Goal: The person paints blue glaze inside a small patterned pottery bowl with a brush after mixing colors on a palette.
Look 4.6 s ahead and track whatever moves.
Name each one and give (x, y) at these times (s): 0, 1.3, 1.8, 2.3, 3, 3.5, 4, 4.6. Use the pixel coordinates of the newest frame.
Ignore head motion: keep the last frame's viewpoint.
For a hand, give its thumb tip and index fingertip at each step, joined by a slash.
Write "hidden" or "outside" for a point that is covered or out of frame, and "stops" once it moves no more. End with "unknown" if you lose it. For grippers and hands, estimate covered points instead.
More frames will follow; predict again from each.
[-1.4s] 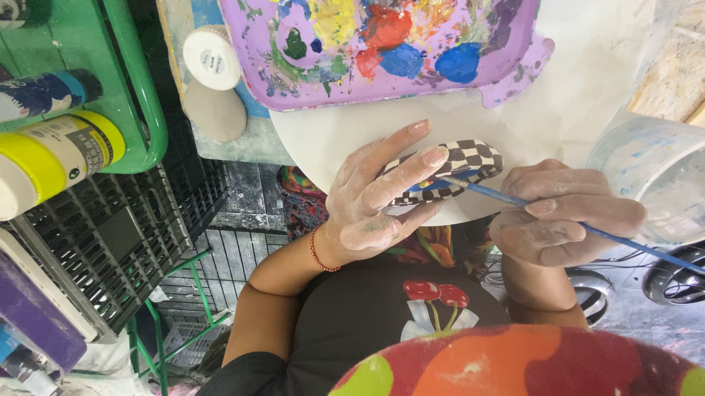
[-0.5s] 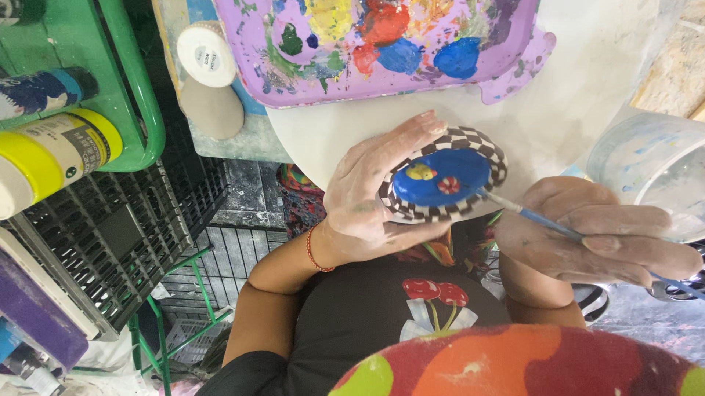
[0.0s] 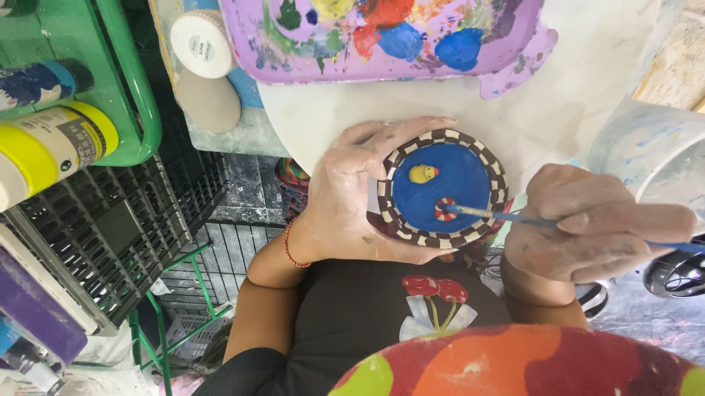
checkered pottery bowl with blue interior: (442, 189) (440, 184) (438, 183) (439, 183) (439, 179) (436, 162) (437, 154) (435, 154)
blue paintbrush: (578, 228) (554, 268) (546, 267) (559, 263) (587, 256) (609, 241) (632, 121) (636, 140)
left hand: (442, 250)/(404, 167) (435, 247)/(397, 199) (435, 248)/(396, 193) (436, 248)/(393, 195) (431, 227)/(412, 187) (438, 214)/(419, 179) (435, 208)/(394, 174) (436, 204)/(400, 171)
right hand: (626, 240)/(689, 213) (501, 206)/(521, 236) (510, 220)/(525, 227) (559, 238)/(555, 229) (619, 280)/(582, 239) (677, 265)/(649, 228) (691, 104)/(652, 101) (588, 116)/(617, 90)

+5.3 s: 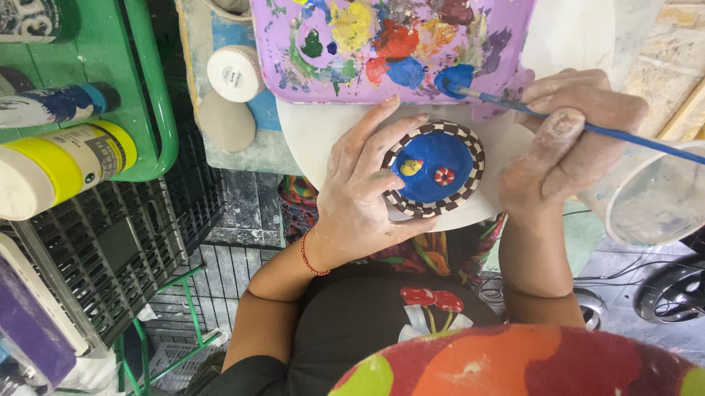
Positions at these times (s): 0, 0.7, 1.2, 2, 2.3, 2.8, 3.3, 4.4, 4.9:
blue paintbrush: (589, 128) (586, 132) (589, 123) (581, 113) (583, 140) (581, 167) (557, 266) (493, 230) (496, 235)
left hand: (438, 214)/(392, 190) (438, 215)/(393, 190) (437, 212)/(392, 194) (441, 210)/(395, 181) (443, 211)/(396, 185) (437, 217)/(387, 200) (443, 234)/(411, 185) (440, 222)/(413, 183) (446, 218)/(412, 184)
right hand: (590, 130)/(583, 101) (574, 124)/(565, 105) (598, 117)/(573, 95) (606, 118)/(578, 94) (582, 134)/(584, 111) (617, 185)/(604, 150) (597, 314)/(584, 265) (468, 204)/(493, 220) (470, 215)/(500, 226)

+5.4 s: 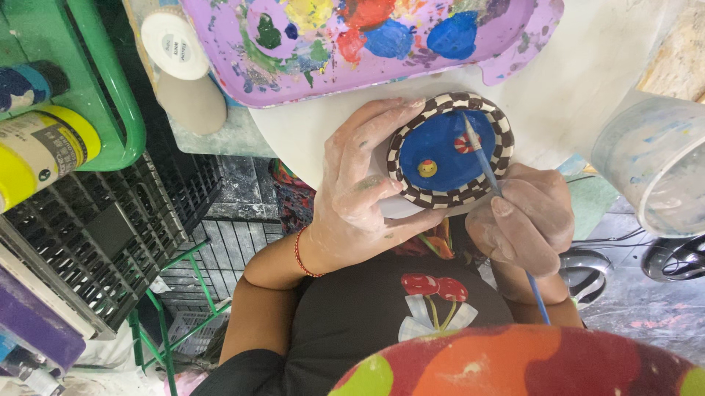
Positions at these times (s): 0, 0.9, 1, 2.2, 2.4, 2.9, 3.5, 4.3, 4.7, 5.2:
checkered pottery bowl with blue interior: (451, 151) (453, 149) (452, 148) (453, 145) (453, 143) (457, 142) (461, 141) (462, 144) (463, 146) (460, 150)
blue paintbrush: (506, 215) (547, 238) (551, 227) (522, 218) (519, 222) (521, 212) (537, 224) (524, 213) (530, 220) (525, 227)
left hand: (447, 206)/(409, 171) (455, 206)/(409, 165) (443, 208)/(419, 167) (457, 197)/(405, 164) (469, 195)/(412, 154) (453, 201)/(409, 171) (476, 188)/(416, 151) (452, 201)/(413, 171) (458, 192)/(407, 170) (454, 204)/(419, 171)
right hand: (479, 201)/(510, 207) (545, 202)/(565, 209) (545, 211)/(561, 201) (524, 212)/(540, 203) (505, 198)/(533, 204) (513, 210)/(530, 183) (527, 205)/(551, 205) (516, 215)/(540, 189) (531, 207)/(547, 197) (504, 220)/(534, 207)

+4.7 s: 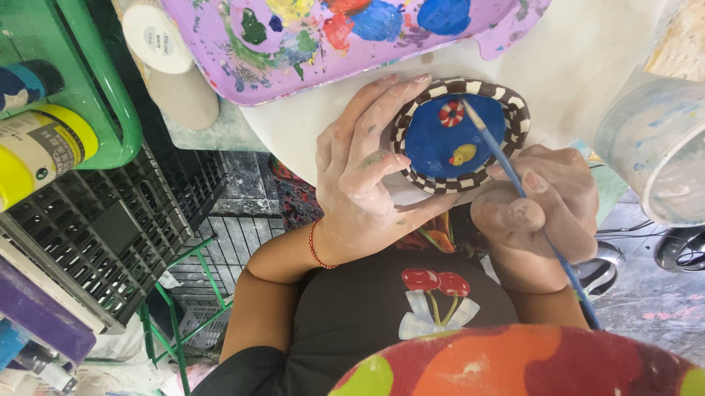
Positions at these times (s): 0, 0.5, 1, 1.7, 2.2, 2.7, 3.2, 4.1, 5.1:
checkered pottery bowl with blue interior: (459, 135) (457, 140) (458, 141) (457, 144) (459, 144) (456, 144) (451, 144) stops
blue paintbrush: (530, 211) (525, 219) (524, 213) (565, 219) (545, 219) (556, 237) (570, 144) (605, 129) (517, 249)
left hand: (456, 184)/(401, 162) (452, 196)/(414, 163) (458, 190)/(414, 166) (444, 205)/(429, 153) (447, 202)/(419, 171) (454, 199)/(421, 169) (456, 199)/(409, 182) (461, 199)/(411, 166) (465, 196)/(415, 148)
right hand: (531, 197)/(548, 187) (503, 211)/(535, 197) (528, 210)/(543, 195) (559, 198)/(574, 192) (546, 214)/(556, 198) (589, 292)/(589, 247) (524, 100)/(556, 83) (544, 108)/(574, 75) (489, 222)/(504, 223)

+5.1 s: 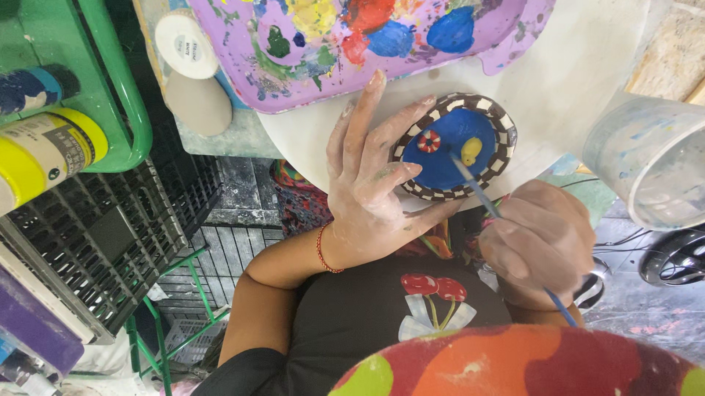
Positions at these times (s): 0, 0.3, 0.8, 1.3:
blue paintbrush: (518, 244) (522, 244) (509, 257) (509, 262)
left hand: (467, 196)/(425, 148) (466, 195)/(428, 165) (465, 195)/(424, 156) (464, 193)/(429, 150)
right hand: (491, 219)/(505, 220) (496, 225)/(520, 222) (468, 228)/(504, 233) (474, 235)/(502, 243)

